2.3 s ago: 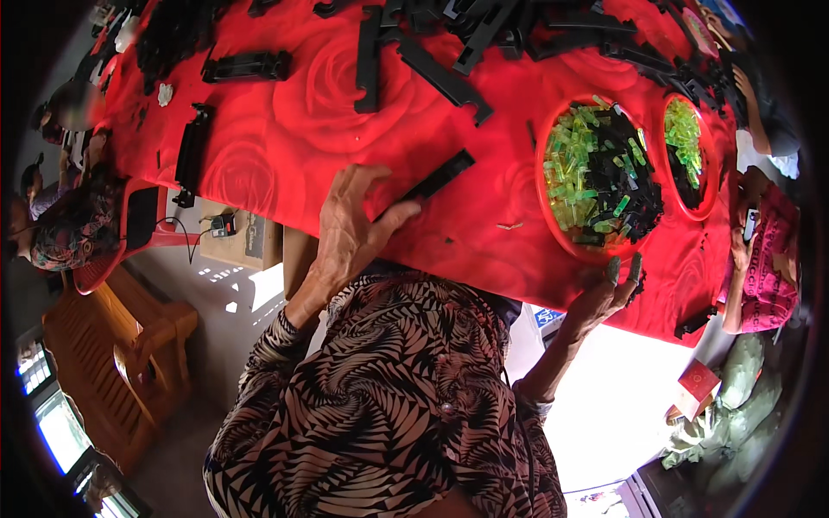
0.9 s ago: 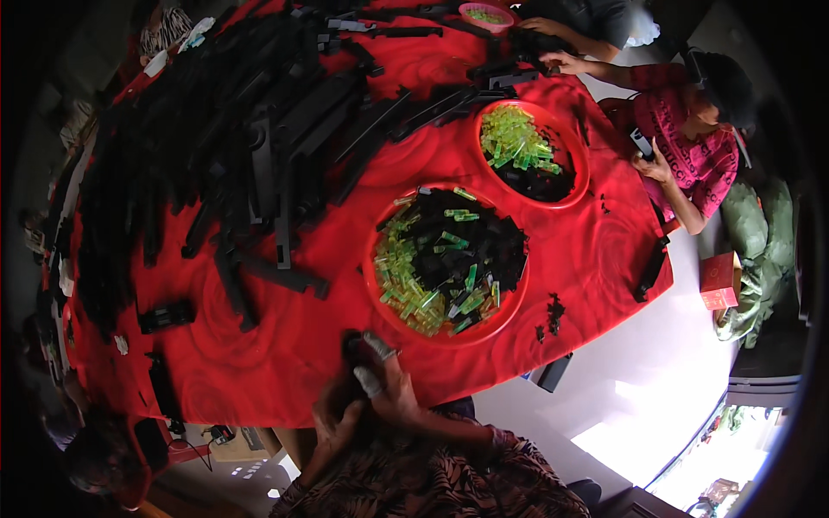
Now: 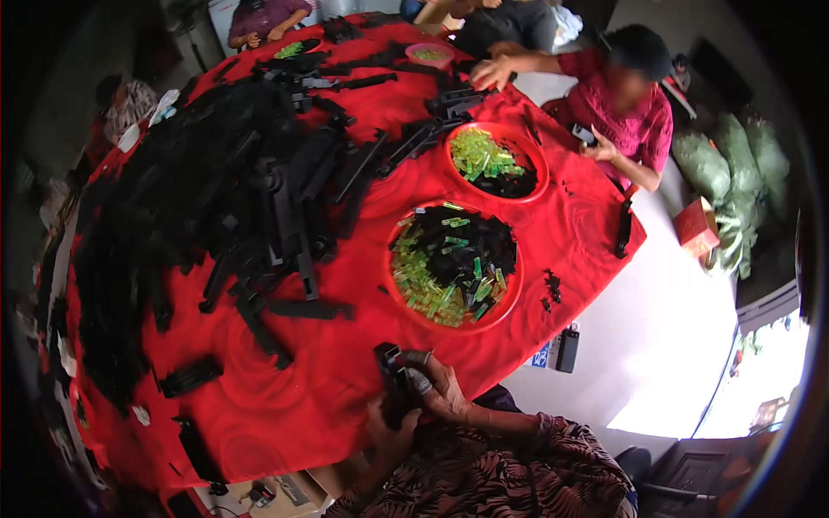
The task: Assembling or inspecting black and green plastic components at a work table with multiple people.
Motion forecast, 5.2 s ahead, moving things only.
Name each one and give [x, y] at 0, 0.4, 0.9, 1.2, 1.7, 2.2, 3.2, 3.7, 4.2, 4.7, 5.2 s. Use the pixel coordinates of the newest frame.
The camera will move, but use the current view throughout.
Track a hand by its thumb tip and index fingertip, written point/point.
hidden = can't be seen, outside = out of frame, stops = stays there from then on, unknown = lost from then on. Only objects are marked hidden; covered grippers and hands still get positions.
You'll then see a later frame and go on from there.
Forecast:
long black plastic housing: [394, 383] [388, 380] [397, 389] [383, 399] [394, 406] [387, 410] [388, 399] [386, 402] [387, 403] [424, 414] [419, 408]
left hand: [414, 412]/[388, 394] [410, 404]/[387, 390] [386, 389]/[399, 380] [376, 403]/[386, 383] [365, 410]/[401, 394] [361, 418]/[391, 395] [366, 405]/[398, 400] [371, 409]/[391, 405] [378, 416]/[388, 405] [416, 434]/[425, 422] [410, 430]/[419, 417]
right hand: [413, 377]/[404, 356] [417, 381]/[400, 363] [414, 391]/[404, 379] [441, 417]/[428, 407] [451, 423]/[441, 415] [450, 414]/[438, 402] [447, 336]/[442, 320] [440, 329]/[442, 317] [453, 328]/[446, 321] [438, 385]/[438, 374] [461, 385]/[453, 380]

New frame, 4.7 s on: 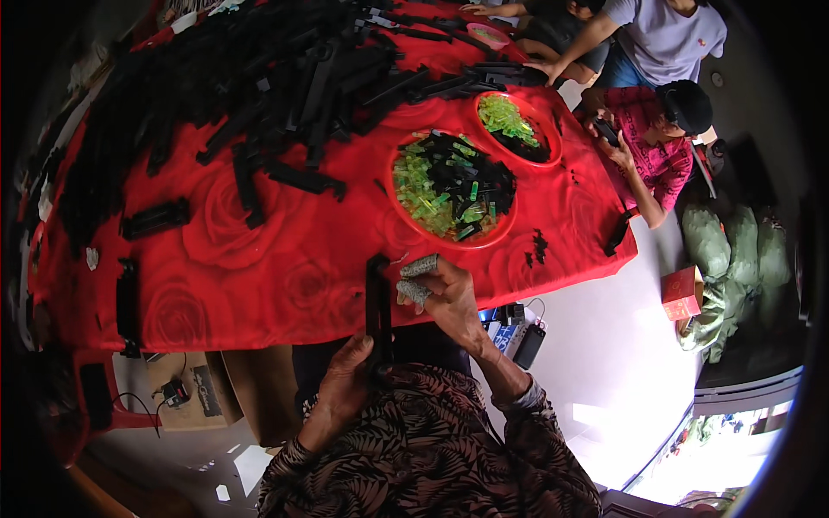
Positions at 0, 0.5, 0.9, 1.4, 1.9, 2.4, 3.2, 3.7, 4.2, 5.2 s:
small green level vial: hidden [410, 308] [392, 325] hidden hidden hidden hidden hidden hidden hidden
right hand: [405, 285]/[408, 274] [428, 296]/[421, 286] [403, 322]/[403, 304] [389, 325]/[390, 314] [395, 341]/[387, 320] [389, 342]/[384, 318] [389, 336]/[392, 314] [395, 338]/[400, 318] [396, 342]/[393, 321] [367, 361]/[370, 319]

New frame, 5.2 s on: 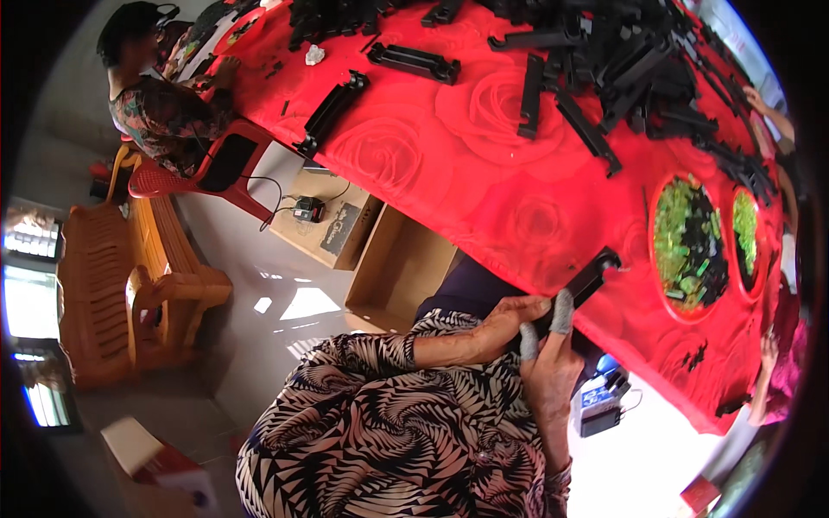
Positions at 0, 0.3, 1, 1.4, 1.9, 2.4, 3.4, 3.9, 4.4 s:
long black plastic housing: [570, 294] [576, 301] [576, 315] [579, 328] [572, 326] [562, 330] [566, 325] [577, 304] [574, 309]
small green level vial: hidden hidden hidden [568, 334] hidden hidden hidden [567, 310] [568, 312]
left hand: [546, 303]/[560, 308] [551, 305]/[562, 310] [560, 312]/[554, 317] [552, 344]/[551, 340] [558, 331]/[554, 331] [551, 332]/[555, 327] [543, 332]/[565, 300] [548, 316]/[561, 307] [550, 318]/[549, 305]
right hand: [531, 327]/[568, 297] [539, 324]/[570, 297] [582, 318]/[581, 300] [635, 311]/[634, 290] [613, 310]/[615, 281] [604, 314]/[609, 284] [606, 308]/[610, 280] [623, 274]/[627, 250] [633, 283]/[632, 259]

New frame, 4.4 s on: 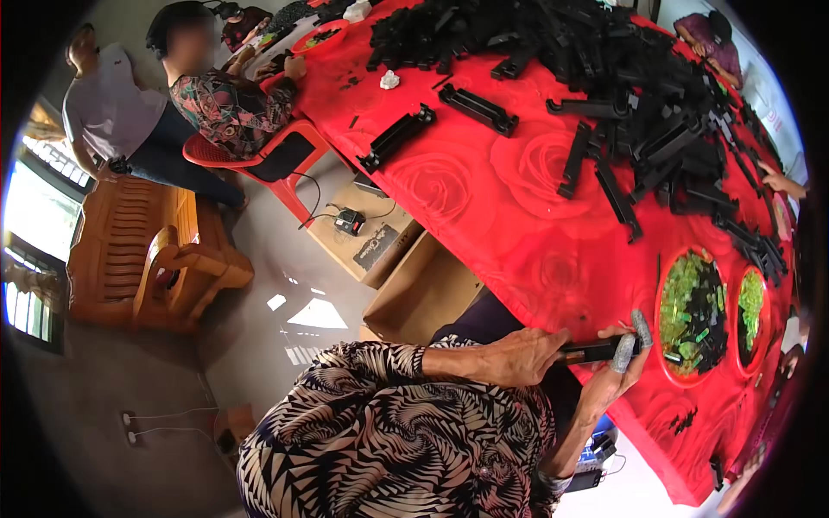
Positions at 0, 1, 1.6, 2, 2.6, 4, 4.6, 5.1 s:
long black plastic housing: [579, 352] [566, 351] [564, 351] [561, 348] [565, 344] [570, 344] [587, 358] [579, 289]
long black plastic housing: [478, 109] [478, 109] [481, 105] [472, 105] [573, 146] [693, 459] stops
small green level vial: [574, 355] [563, 354] [562, 353] [560, 351] [559, 347] [562, 346] [591, 357] [582, 290]
left hand: [556, 358]/[557, 347] [510, 130]/[486, 105] [523, 131]/[504, 112] [508, 132]/[498, 112] [567, 208]/[575, 167] [314, 131]/[265, 96] [604, 322]/[613, 360] [578, 255]/[600, 281]
right hand: [635, 335]/[638, 315] [621, 324]/[622, 310] [614, 326]/[620, 311] [611, 324]/[617, 310] [597, 327]/[611, 313] [609, 326]/[619, 311] [650, 313]/[641, 293] [591, 362]/[614, 335]

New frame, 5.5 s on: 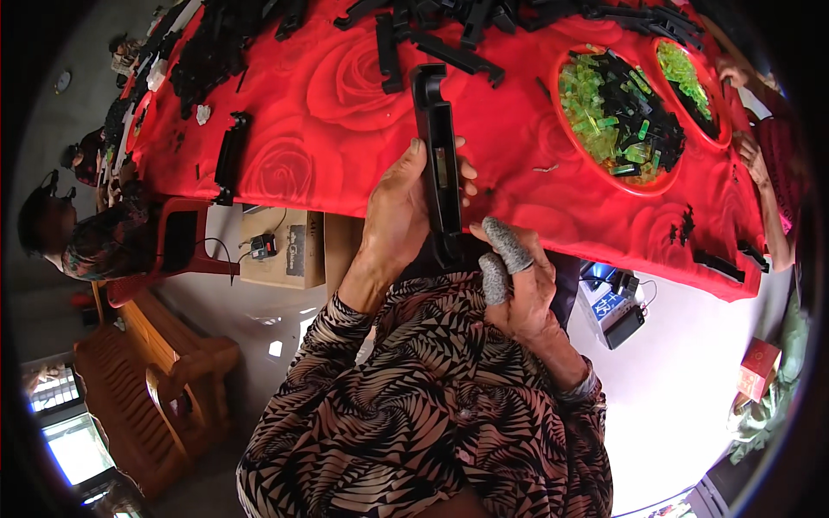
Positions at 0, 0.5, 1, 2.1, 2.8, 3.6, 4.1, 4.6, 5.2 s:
long black plastic housing: [439, 168] [456, 194] [491, 205] [504, 192] stops
small green level vial: [442, 167] [459, 186] hidden hidden hidden hidden hidden hidden hidden
left hand: [408, 138]/[461, 141] [431, 166]/[474, 171] [488, 193]/[494, 201] [475, 197]/[483, 189] [488, 206]/[495, 193] [481, 199]/[490, 189] [481, 205]/[483, 198] [486, 203]/[489, 198] [486, 196]/[490, 191]
right hand: [487, 260]/[489, 227] [443, 269]/[463, 211] [469, 283]/[495, 217] [500, 226]/[504, 199] [530, 217]/[520, 182] [518, 217]/[511, 186] [517, 228]/[515, 205] [522, 215]/[516, 194] [528, 217]/[521, 184]

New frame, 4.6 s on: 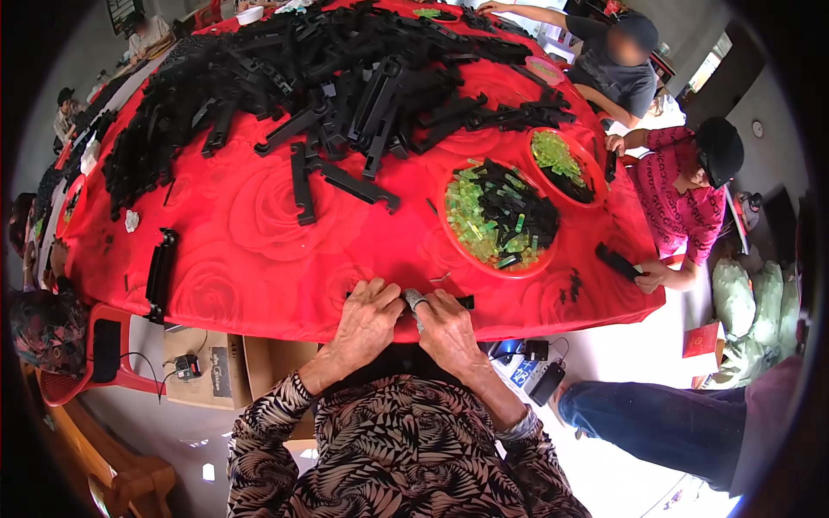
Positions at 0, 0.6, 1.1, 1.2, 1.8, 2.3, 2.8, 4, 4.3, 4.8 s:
long black plastic housing: [412, 302] [410, 301] [387, 320] [384, 317] [374, 322] [370, 327] [346, 301] [406, 343] [395, 311] [392, 294]
left hand: [394, 315]/[396, 310] [393, 309]/[396, 304] [370, 340]/[380, 325] [370, 343]/[383, 328] [370, 293]/[373, 276] [374, 296]/[368, 291] [261, 255]/[300, 254] [383, 339]/[401, 355] [377, 318]/[394, 315] [390, 327]/[380, 304]
right hand: [426, 319]/[418, 303] [431, 319]/[421, 294] [423, 329]/[411, 297] [423, 336]/[404, 301] [399, 346]/[397, 323] [393, 360]/[390, 324] [399, 357]/[412, 320] [451, 306]/[458, 281] [521, 283]/[528, 269] [525, 267]/[528, 257]

